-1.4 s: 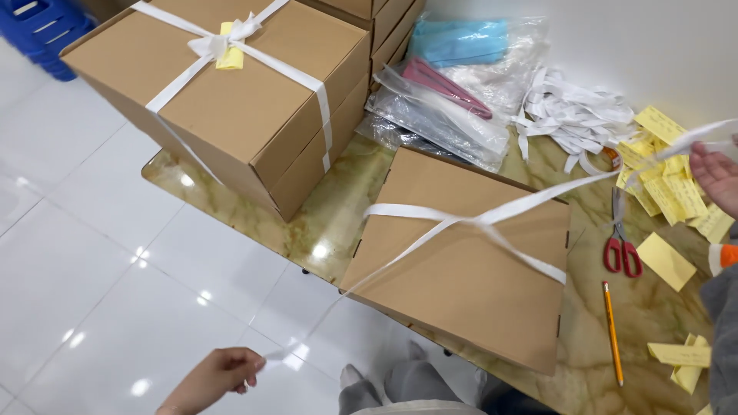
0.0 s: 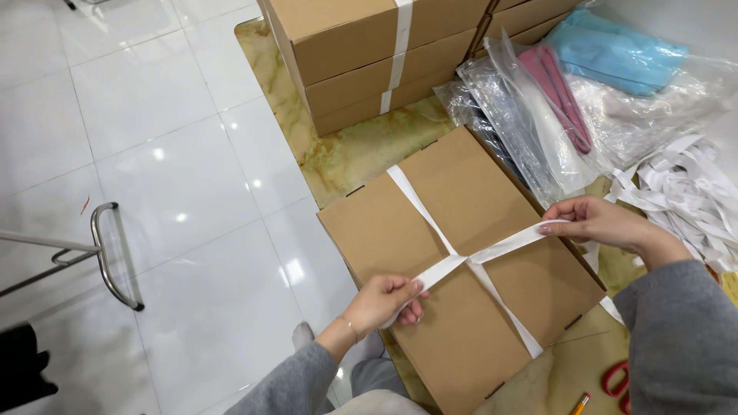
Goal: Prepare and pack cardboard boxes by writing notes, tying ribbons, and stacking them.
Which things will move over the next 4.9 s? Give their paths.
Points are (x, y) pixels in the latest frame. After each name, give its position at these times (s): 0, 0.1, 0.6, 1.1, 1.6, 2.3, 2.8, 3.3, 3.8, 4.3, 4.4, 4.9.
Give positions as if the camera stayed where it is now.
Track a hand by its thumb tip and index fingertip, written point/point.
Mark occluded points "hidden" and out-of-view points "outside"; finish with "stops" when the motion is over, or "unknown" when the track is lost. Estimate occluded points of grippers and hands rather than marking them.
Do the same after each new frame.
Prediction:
flat brown cardboard box: (461, 265) (461, 265) (461, 265) (460, 262) (439, 285) (496, 195) (431, 297) stops
long white ribbon: (467, 261) (468, 259) (468, 254) (469, 258) (442, 285) (470, 278) (436, 290) (435, 287) (427, 299) (404, 237) (404, 249) (431, 277)
left hand: (420, 282)/(426, 300) (416, 293)/(422, 308) (388, 318)/(388, 329) (382, 319)/(380, 318) (349, 333)/(348, 312) (317, 244)/(314, 227) (330, 242)/(342, 238) (238, 252)/(249, 254) (293, 215)/(295, 207) (403, 205)/(413, 194) (400, 200)/(407, 193) (529, 285)/(526, 298)
right hand: (542, 230)/(540, 236) (543, 219)/(543, 225) (535, 195)/(534, 199) (538, 217)/(529, 213) (517, 250)/(505, 249) (587, 235)/(573, 219) (536, 298)/(529, 279) (623, 318)/(632, 313) (460, 281)/(469, 252) (386, 237)/(388, 231) (422, 241)/(422, 233) (536, 276)/(544, 267)

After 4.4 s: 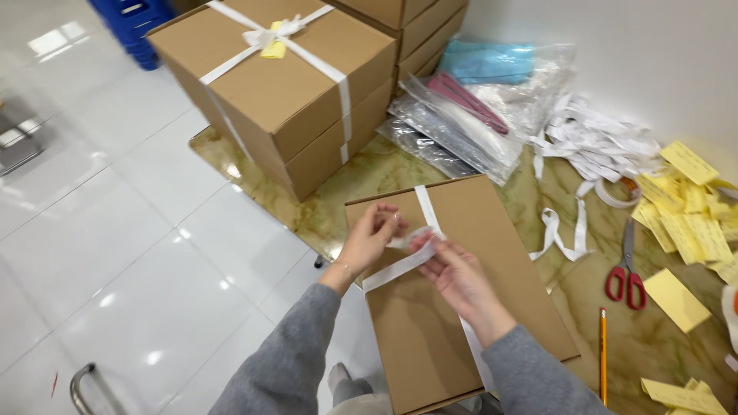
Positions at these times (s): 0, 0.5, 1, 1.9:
long white ribbon: (420, 254) (450, 265) (451, 269) (443, 282)
left hand: (400, 218)/(401, 212) (520, 235)/(522, 247) (512, 216)/(508, 222) (406, 280)/(394, 285)
right hand: (432, 240)/(428, 235) (521, 226)/(523, 218) (528, 232)/(536, 224) (453, 281)/(458, 294)

